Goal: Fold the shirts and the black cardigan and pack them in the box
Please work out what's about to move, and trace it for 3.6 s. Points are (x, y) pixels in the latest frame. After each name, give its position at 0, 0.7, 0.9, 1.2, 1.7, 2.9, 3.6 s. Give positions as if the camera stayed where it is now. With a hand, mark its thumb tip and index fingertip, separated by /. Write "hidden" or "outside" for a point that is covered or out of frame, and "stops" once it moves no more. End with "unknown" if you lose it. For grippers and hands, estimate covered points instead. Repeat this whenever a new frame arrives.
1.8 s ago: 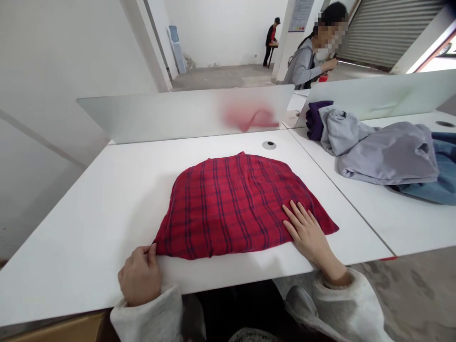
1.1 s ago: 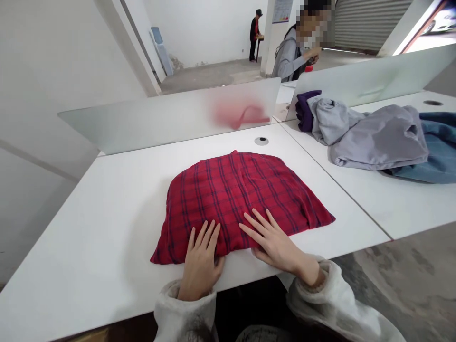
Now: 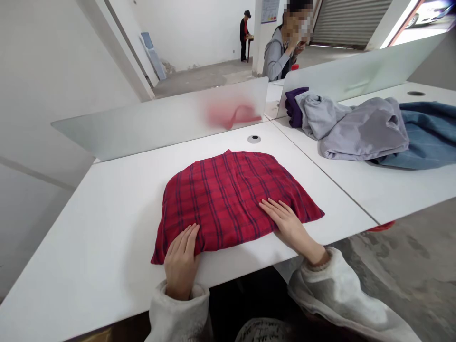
left hand: (187, 247)/(198, 225) (170, 252)/(178, 225) (165, 252)/(175, 225) (152, 258)/(162, 229) (184, 260)/(187, 235) (156, 264)/(136, 259) (167, 257)/(167, 263)
right hand: (277, 219)/(261, 204) (302, 208)/(287, 197) (302, 205)/(287, 196) (306, 207)/(292, 195) (305, 215)/(289, 196) (310, 205)/(310, 193) (314, 207)/(315, 207)

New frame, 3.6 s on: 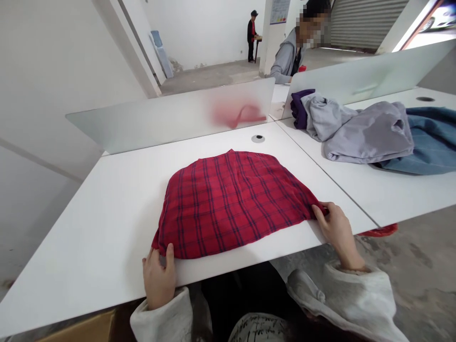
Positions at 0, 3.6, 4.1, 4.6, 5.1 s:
red plaid shirt: (232, 203) (234, 209) (228, 208) (201, 219) (199, 221)
left hand: (169, 247)/(169, 253) (318, 225)/(319, 208) (287, 204)/(287, 194) (165, 241)/(145, 235) (154, 248)/(160, 248)

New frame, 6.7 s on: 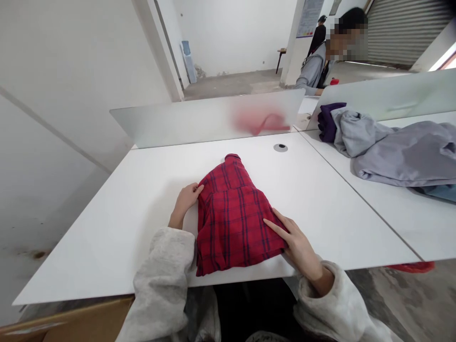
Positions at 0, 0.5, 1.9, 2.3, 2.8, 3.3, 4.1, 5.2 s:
red plaid shirt: (234, 219) (234, 220) (244, 215) (247, 216) (117, 339) hidden outside outside
left hand: (203, 187)/(200, 195) (204, 187)/(205, 185) (217, 187)/(213, 182) (212, 196)/(207, 186) outside/(23, 320) unknown
right hand: (280, 236)/(264, 218) (273, 248)/(263, 221) (240, 168)/(240, 175) (232, 177)/(229, 172) (113, 232)/(106, 209) unknown

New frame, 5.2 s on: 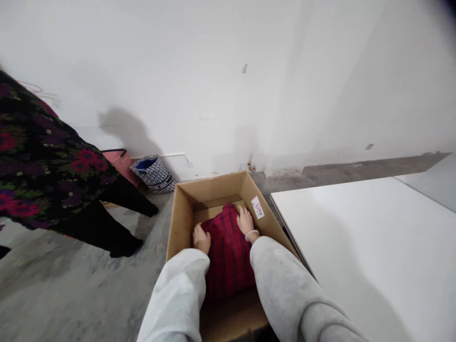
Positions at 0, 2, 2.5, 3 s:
red plaid shirt: (227, 252) hidden (271, 273) hidden
right hand: (237, 219)/(234, 208) (284, 325)/(271, 308) outside unknown

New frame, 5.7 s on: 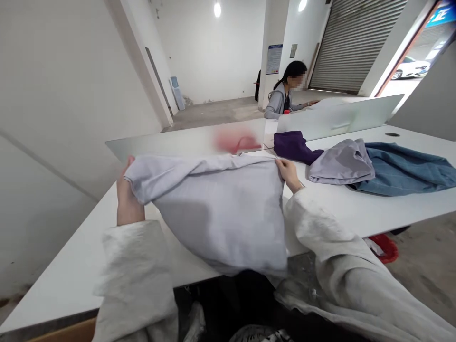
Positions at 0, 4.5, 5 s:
light gray button-up shirt: (221, 204) (216, 194) (198, 194)
left hand: (141, 157)/(158, 163) (191, 156)/(187, 155) (126, 141)/(125, 120)
right hand: (276, 159)/(275, 163) (272, 168)/(261, 162) (250, 172)/(241, 162)

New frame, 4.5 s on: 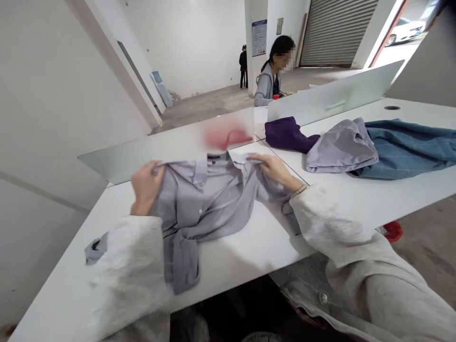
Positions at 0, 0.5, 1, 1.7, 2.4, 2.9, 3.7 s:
light gray button-up shirt: (203, 204) (173, 216) (182, 227) (171, 239) (104, 253) (161, 232) (213, 248)
left hand: (167, 166)/(164, 164) (59, 168)/(50, 141) (25, 200)/(42, 191) outside/(35, 225) unknown
right hand: (263, 166)/(250, 160) (235, 178)/(224, 166) (252, 151)/(245, 148) (247, 149)/(236, 150) unknown

